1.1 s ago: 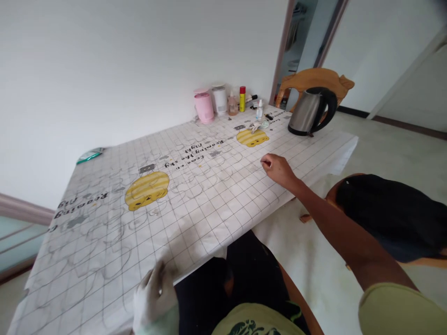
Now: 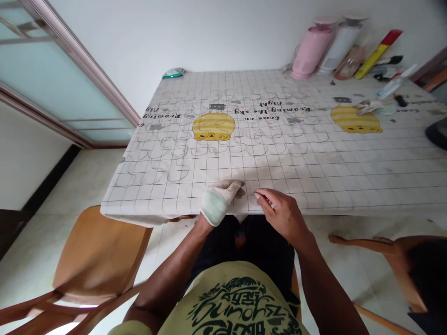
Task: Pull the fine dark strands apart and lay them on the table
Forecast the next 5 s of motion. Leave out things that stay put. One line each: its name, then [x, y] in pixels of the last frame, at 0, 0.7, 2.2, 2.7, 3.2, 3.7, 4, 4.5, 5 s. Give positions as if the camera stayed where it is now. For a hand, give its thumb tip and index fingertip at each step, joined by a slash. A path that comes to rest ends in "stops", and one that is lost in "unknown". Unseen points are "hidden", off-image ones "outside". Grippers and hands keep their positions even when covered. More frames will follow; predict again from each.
fine dark curled strand: [250, 191] [245, 197] [246, 192] [247, 191] [243, 191] [242, 212] stops
left hand: [240, 182]/[245, 184] [230, 190]/[239, 179] [239, 192]/[241, 184] [239, 196]/[244, 186] [236, 195]/[240, 186] [235, 195]/[240, 188] [231, 196]/[236, 189] stops
right hand: [260, 197]/[254, 196] [254, 201]/[246, 201] [250, 191]/[249, 203] [253, 191]/[256, 205] [246, 191]/[248, 201] [248, 203]/[237, 192] [250, 202]/[238, 187] [252, 200]/[241, 191] [252, 196]/[241, 196]

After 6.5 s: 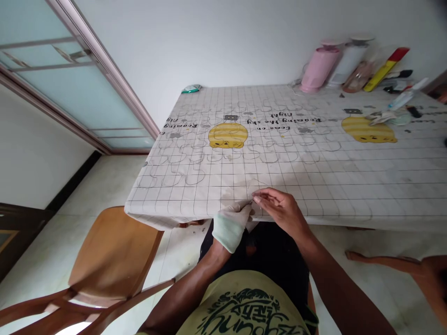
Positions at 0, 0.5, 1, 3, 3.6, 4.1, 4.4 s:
fine dark curled strand: [251, 200] [249, 199] [245, 200] [244, 214] [244, 212] [238, 206] [233, 206]
left hand: [249, 205]/[256, 205] [242, 208]/[248, 205] [235, 209]/[236, 204] [254, 224]/[252, 220] [241, 218]/[245, 218] unknown
right hand: [257, 199]/[253, 197] [256, 199]/[250, 197] [258, 199]/[251, 199] [253, 208]/[247, 210] [253, 207]/[244, 207] [250, 204]/[243, 204] [246, 204]/[243, 205]

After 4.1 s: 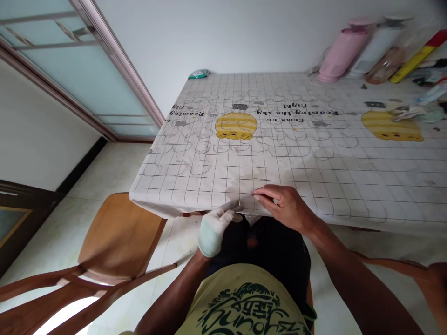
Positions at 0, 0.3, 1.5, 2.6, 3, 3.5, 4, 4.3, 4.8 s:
fine dark curled strand: [244, 199] [239, 199] [238, 220] [240, 152] [226, 154] hidden hidden hidden hidden
right hand: [258, 197]/[250, 197] [254, 197]/[250, 198] [249, 216]/[238, 221] [246, 138]/[249, 149] [235, 157]/[230, 155] [232, 159]/[212, 148] [237, 148]/[216, 136] [292, 178]/[285, 160] [322, 201]/[324, 184]

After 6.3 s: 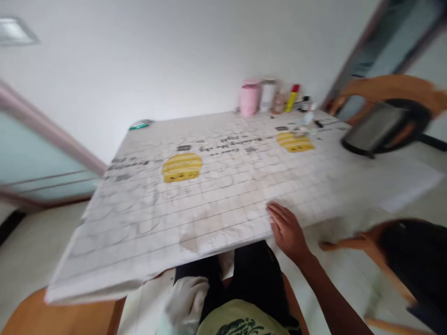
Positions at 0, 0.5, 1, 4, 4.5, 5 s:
loose tangle of fine dark strands: [192, 181] [192, 181] [198, 182] [259, 177] [257, 172] [258, 177]
left hand: [199, 289]/[211, 287] [114, 227]/[105, 213] [162, 195]/[155, 184] [258, 154]/[257, 152] [201, 170]/[206, 165] [247, 187]/[239, 169]
right hand: [269, 222]/[267, 211] [273, 223]/[267, 209] [273, 222]/[268, 208] [271, 221]/[266, 206] [294, 190]/[287, 176] [244, 120]/[251, 123]

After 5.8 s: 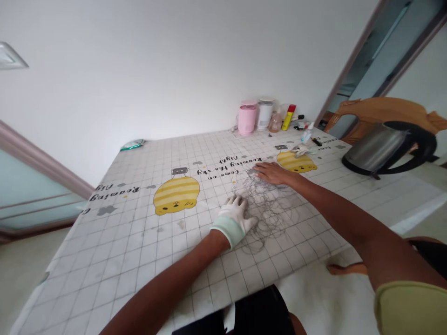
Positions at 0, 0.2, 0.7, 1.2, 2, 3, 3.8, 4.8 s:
loose tangle of fine dark strands: [269, 207] [271, 209] [260, 217] stops
fine dark looped strands: [214, 247] [214, 247] [214, 247] [200, 250] [189, 251] [193, 239] [194, 215] [172, 237]
left hand: [258, 217]/[249, 202] [265, 215]/[253, 201] [212, 198]/[214, 198] [187, 192]/[193, 198] [190, 192]/[195, 201] [195, 195]/[200, 202] [198, 196]/[202, 201] [203, 196]/[211, 200]
right hand: [257, 174]/[253, 168] [267, 176]/[265, 171] [251, 178]/[248, 176] [220, 211]/[223, 208] [218, 209]/[219, 209] [223, 198]/[222, 198] [234, 183]/[229, 185] [212, 193]/[212, 193]

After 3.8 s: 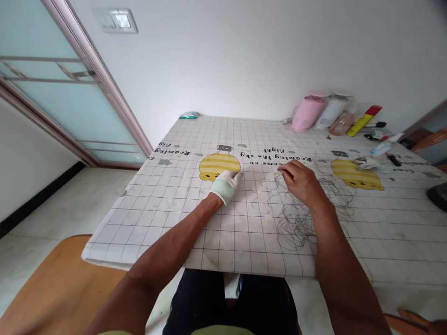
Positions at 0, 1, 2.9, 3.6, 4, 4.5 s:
fine dark looped strands: [264, 179] [256, 184] stops
left hand: [240, 174]/[241, 180] [248, 174]/[253, 180] [247, 181]/[248, 189] [246, 178]/[252, 180] [247, 175]/[251, 183] [247, 175]/[248, 183]
right hand: [284, 171]/[277, 172] [260, 173]/[258, 174] [254, 180]/[251, 184] [253, 181]/[248, 179] [251, 181]/[249, 187] [258, 178]/[254, 167]

